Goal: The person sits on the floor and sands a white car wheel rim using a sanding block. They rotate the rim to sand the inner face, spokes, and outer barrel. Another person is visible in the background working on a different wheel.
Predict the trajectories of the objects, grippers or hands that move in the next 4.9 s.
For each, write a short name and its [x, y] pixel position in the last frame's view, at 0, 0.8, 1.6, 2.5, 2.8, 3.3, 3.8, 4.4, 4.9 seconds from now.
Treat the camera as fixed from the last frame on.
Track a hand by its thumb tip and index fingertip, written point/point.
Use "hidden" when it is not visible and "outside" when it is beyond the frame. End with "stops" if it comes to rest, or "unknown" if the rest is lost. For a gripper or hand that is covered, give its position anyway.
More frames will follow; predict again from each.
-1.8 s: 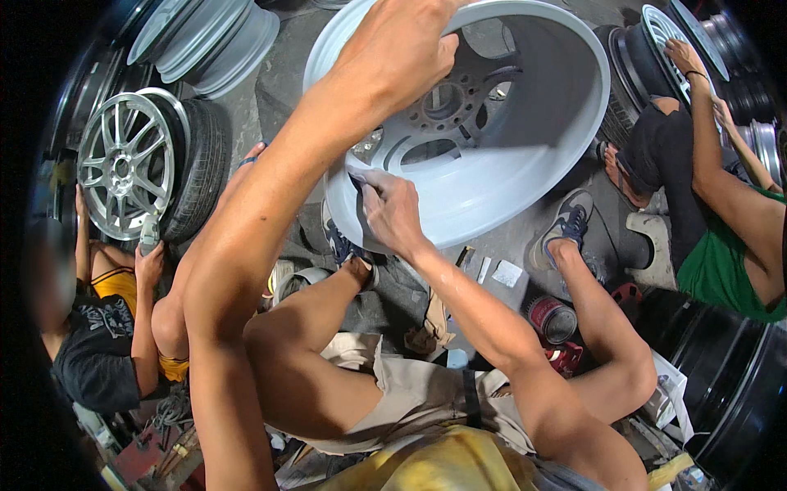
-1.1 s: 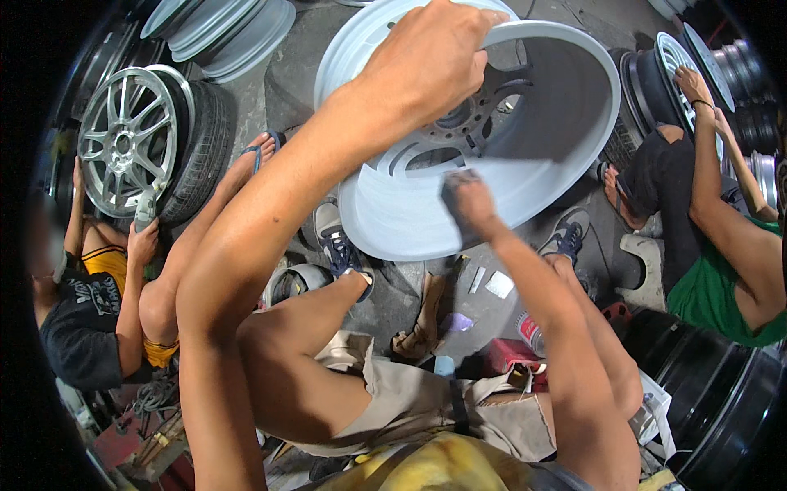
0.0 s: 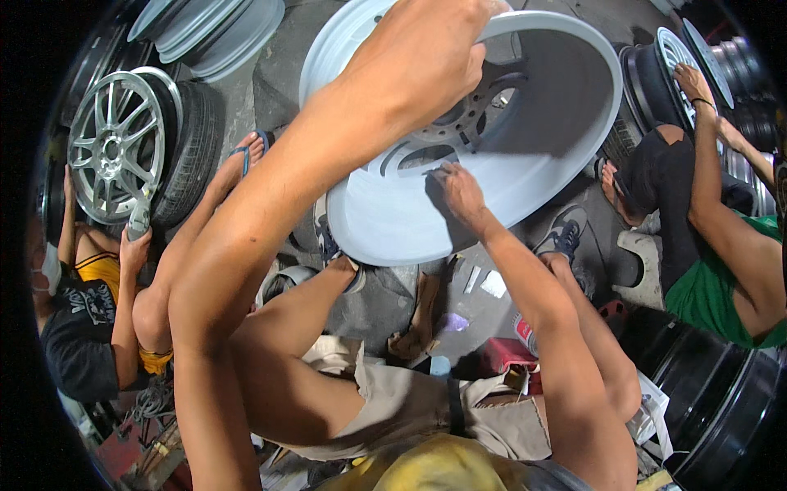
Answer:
white wheel rim: [460, 125] [458, 127] [464, 132] [461, 128] [468, 131] [476, 134] [489, 135] [469, 118] [472, 114]
purple sandpaper piece: [440, 173] [372, 170] [391, 174] [460, 151] [468, 143] [438, 179] [384, 163] [374, 181] [437, 171]
left hand: [482, 35]/[502, 13] [483, 41]/[496, 18] [482, 40]/[511, 18] [494, 31]/[523, 15] [501, 39]/[526, 25] [502, 39]/[534, 29] [525, 47]/[548, 33] [491, 9]/outside [482, 5]/outside
right hand: [435, 182]/[426, 171] [381, 180]/[372, 172] [392, 187]/[384, 175] [466, 168]/[466, 163] [467, 158]/[467, 152] [429, 190]/[426, 184] [385, 168]/[386, 176] [381, 166]/[378, 183] [433, 175]/[430, 177]

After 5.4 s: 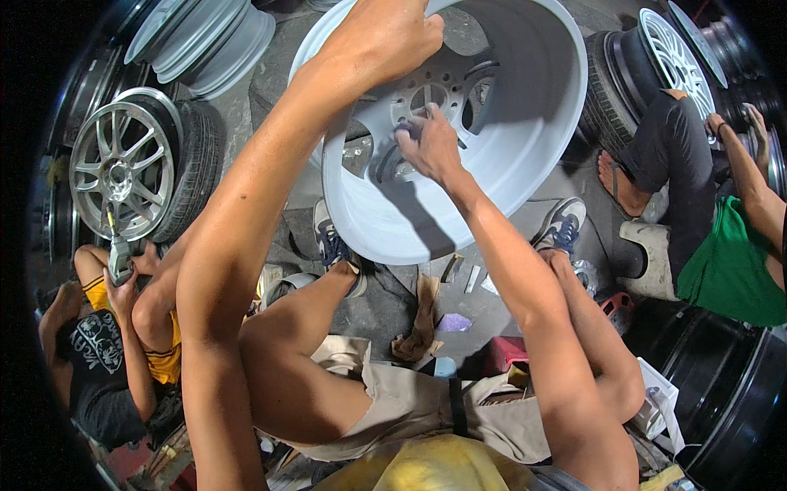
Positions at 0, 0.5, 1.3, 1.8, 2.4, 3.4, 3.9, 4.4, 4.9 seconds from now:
white wheel rim: [443, 118] [446, 123] [433, 127] [440, 128] [451, 135] [464, 135] [443, 140] [453, 144] [467, 147]
purple sandpaper piece: [408, 129] [411, 191] [350, 190] [390, 204] [370, 139] [444, 214] [438, 233] [487, 219] [419, 226]
left hand: [440, 11]/outside [454, 20]/outside [449, 25]/[484, 6] [459, 27]/[490, 15] [450, 38]/[487, 16] [476, 47]/[504, 28] [447, 44]/[482, 20] [446, 53]/[479, 23] [473, 53]/[517, 28]
right hand: [407, 134]/[416, 123] [415, 194]/[411, 191] [371, 201]/[364, 194] [404, 215]/[399, 207] [351, 180]/[341, 164] [431, 234]/[413, 210] [448, 237]/[439, 217] [492, 231]/[484, 220] [426, 232]/[416, 226]

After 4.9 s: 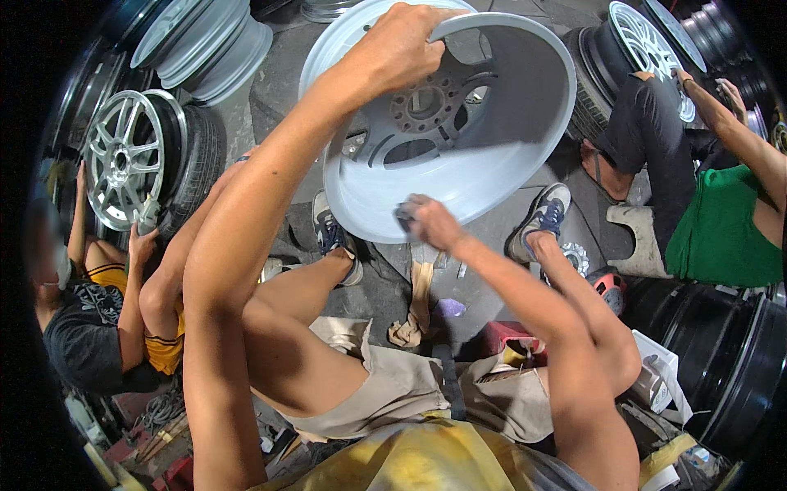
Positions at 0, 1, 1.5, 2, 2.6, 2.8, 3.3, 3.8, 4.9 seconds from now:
white wheel rim: [439, 118] [420, 119] [433, 116] [437, 109] [447, 114] [428, 111] [436, 125] [454, 164] [442, 206]
purple sandpaper piece: [406, 212] [342, 203] [356, 145] [512, 115] [536, 130] [540, 101] [374, 163] [505, 231] [473, 269]
left hand: [438, 42]/[473, 20] [412, 52]/[445, 23] [426, 43]/[442, 28] [435, 36]/[459, 15] [468, 22]/[471, 6] [433, 10]/[435, 4] [425, 24]/[424, 16] [427, 122]/[410, 77] [427, 148]/[438, 85]
right hand: [413, 218]/[404, 212] [350, 216]/[339, 198] [352, 161]/[352, 168] [511, 147]/[507, 136] [536, 155]/[523, 141] [538, 132]/[529, 119] [392, 158]/[372, 143] [497, 216]/[493, 221] [444, 280]/[450, 279]

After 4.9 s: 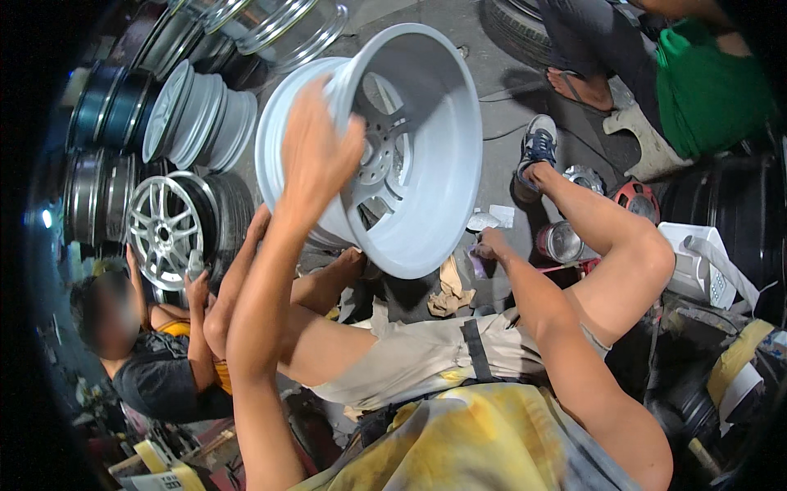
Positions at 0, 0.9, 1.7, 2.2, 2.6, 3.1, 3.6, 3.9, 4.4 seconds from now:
white wheel rim: [379, 153] [359, 173] [326, 148] [311, 146] [315, 148] [318, 146] [322, 144] [324, 146] [332, 147]
purple sandpaper piece: [477, 261] [477, 163] [366, 137] [364, 149] [366, 138] [343, 133] [353, 124] [321, 134] [301, 141]
left hand: [345, 117]/[333, 75] [297, 135]/[288, 114] [275, 132]/[273, 118] [273, 132]/[271, 117] [276, 131]/[276, 116] [278, 128]/[275, 112] [282, 126]/[279, 108] [280, 127]/[278, 112] [274, 120]/[272, 110]
right hand: [474, 248]/[481, 246] [471, 166]/[475, 167] [376, 146]/[371, 140] [376, 157]/[370, 147] [378, 149]/[373, 145] [356, 147]/[347, 136] [362, 135]/[356, 130] [332, 148]/[328, 143] [309, 157]/[307, 156]

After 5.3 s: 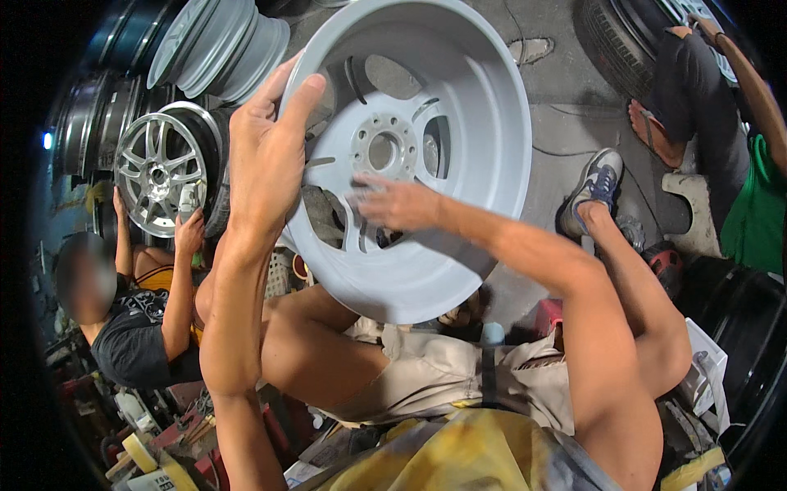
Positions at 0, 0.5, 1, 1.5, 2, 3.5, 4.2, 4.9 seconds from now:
white wheel rim: [398, 160] [399, 156] [393, 157] [392, 162] [393, 163] [390, 164] [397, 162] [404, 142]
purple sandpaper piece: [359, 193] [345, 151] [378, 107] [412, 201] [453, 173] [432, 223] [448, 210] [442, 236]
left hand: [321, 77]/[316, 58] [320, 82]/[315, 66] [308, 92]/[307, 74] [331, 82]/[319, 60] [335, 83]/[320, 56] [339, 54]/[345, 36] [358, 65]/[355, 32] [395, 12]/outside
right hand: [381, 218]/[373, 215] [368, 166]/[346, 163] [385, 119]/[373, 105] [411, 203]/[407, 197] [460, 182]/[454, 178] [438, 229]/[437, 227] [448, 219]/[452, 217] [456, 243]/[438, 235]

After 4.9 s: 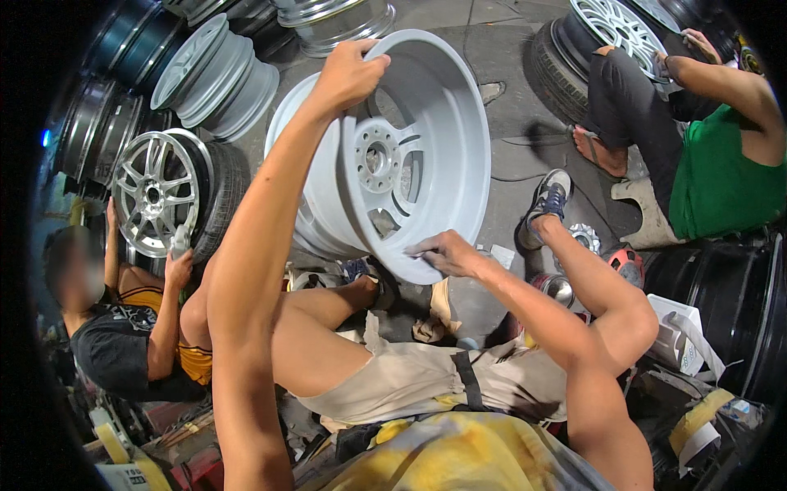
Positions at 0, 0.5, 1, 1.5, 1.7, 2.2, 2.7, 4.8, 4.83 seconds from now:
white wheel rim: [385, 160] [382, 168] [380, 176] [379, 176] [381, 173] [384, 170] [387, 170] [397, 156] [395, 156]
purple sandpaper piece: [416, 250] [407, 265] [354, 260] [352, 257] [431, 261] [330, 189] [452, 84] [468, 238] [466, 241]
left hand: [384, 59]/[386, 47] [374, 69]/[376, 56] [377, 82]/[383, 64] [372, 87]/[379, 68] [370, 74]/[378, 66] [355, 69]/[374, 72] [368, 72]/[381, 73] [377, 53]/[380, 50] [384, 52]/[386, 50]
right hand: [428, 256]/[412, 250] [417, 271]/[407, 264] [372, 278]/[355, 265] [359, 266]/[347, 254] [430, 274]/[424, 268] [319, 201]/[319, 203] [446, 97]/[448, 86] [479, 243]/[471, 230] [477, 247]/[469, 236]

